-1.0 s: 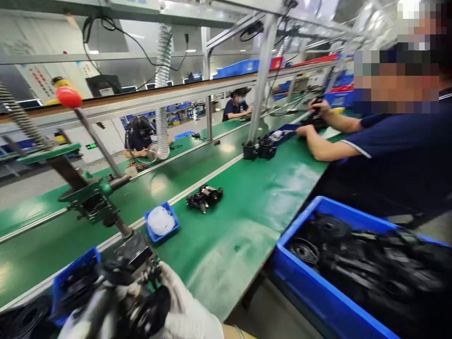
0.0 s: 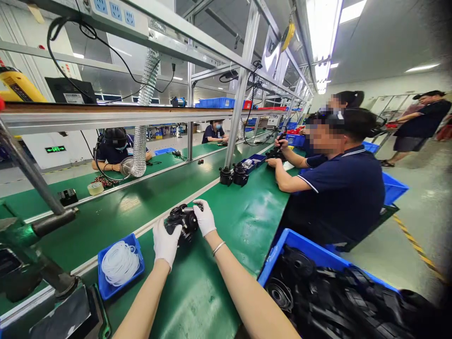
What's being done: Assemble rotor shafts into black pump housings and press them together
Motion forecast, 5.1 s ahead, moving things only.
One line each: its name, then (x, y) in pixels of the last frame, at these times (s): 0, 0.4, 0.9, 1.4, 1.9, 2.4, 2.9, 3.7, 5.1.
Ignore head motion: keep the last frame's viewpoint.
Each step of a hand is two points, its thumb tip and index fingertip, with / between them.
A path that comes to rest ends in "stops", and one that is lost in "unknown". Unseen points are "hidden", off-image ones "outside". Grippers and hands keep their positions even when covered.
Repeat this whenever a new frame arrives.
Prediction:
bunch of black rotor shaft assemblies: (182, 223) (186, 227) (191, 228) (187, 230) (190, 230) stops
rotor shaft with black disc: hidden hidden hidden hidden (217, 210) (167, 266) outside outside outside
left hand: (179, 223)/(166, 217) (188, 236)/(171, 222) (190, 240)/(175, 225) (191, 243)/(191, 230) (193, 244)/(193, 231) (158, 293)/(141, 264) outside outside outside
right hand: (194, 201)/(194, 202) (204, 205)/(205, 205) (210, 208)/(212, 207) (208, 211)/(209, 211) (223, 201)/(218, 201) (166, 247)/(162, 249) (104, 307)/(95, 331) (112, 312)/outside (106, 327)/(100, 331)

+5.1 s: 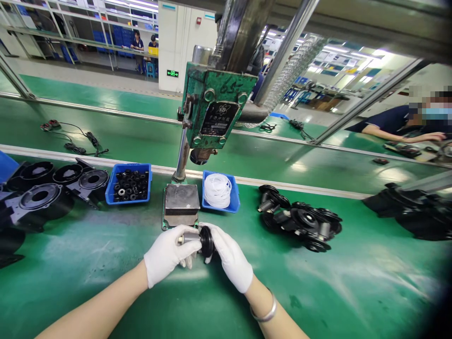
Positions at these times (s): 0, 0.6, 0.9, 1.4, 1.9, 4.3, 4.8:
rotor shaft with black disc: (200, 240) (200, 241) (200, 239) (201, 240) (202, 245) hidden (236, 237)
right hand: (211, 230)/(199, 225) (221, 233)/(209, 226) (225, 235)/(213, 225) (209, 246)/(210, 229) (208, 258)/(209, 240) unknown

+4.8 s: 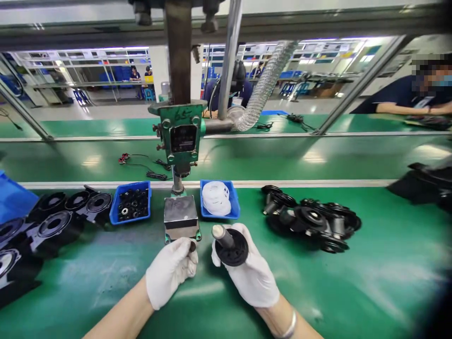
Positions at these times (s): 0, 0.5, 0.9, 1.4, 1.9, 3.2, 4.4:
rotor shaft with black disc: (229, 244) (204, 259) (220, 241) (245, 227) (268, 224) (261, 222) (217, 247)
small black bushing: (192, 247) (194, 246) (195, 245) (240, 269) hidden hidden (191, 238)
right hand: (246, 251)/(236, 238) (219, 262)/(215, 252) (237, 246)/(227, 230) (261, 239)/(259, 226) (288, 238)/(285, 226) (277, 233)/(269, 231) (225, 255)/(230, 246)

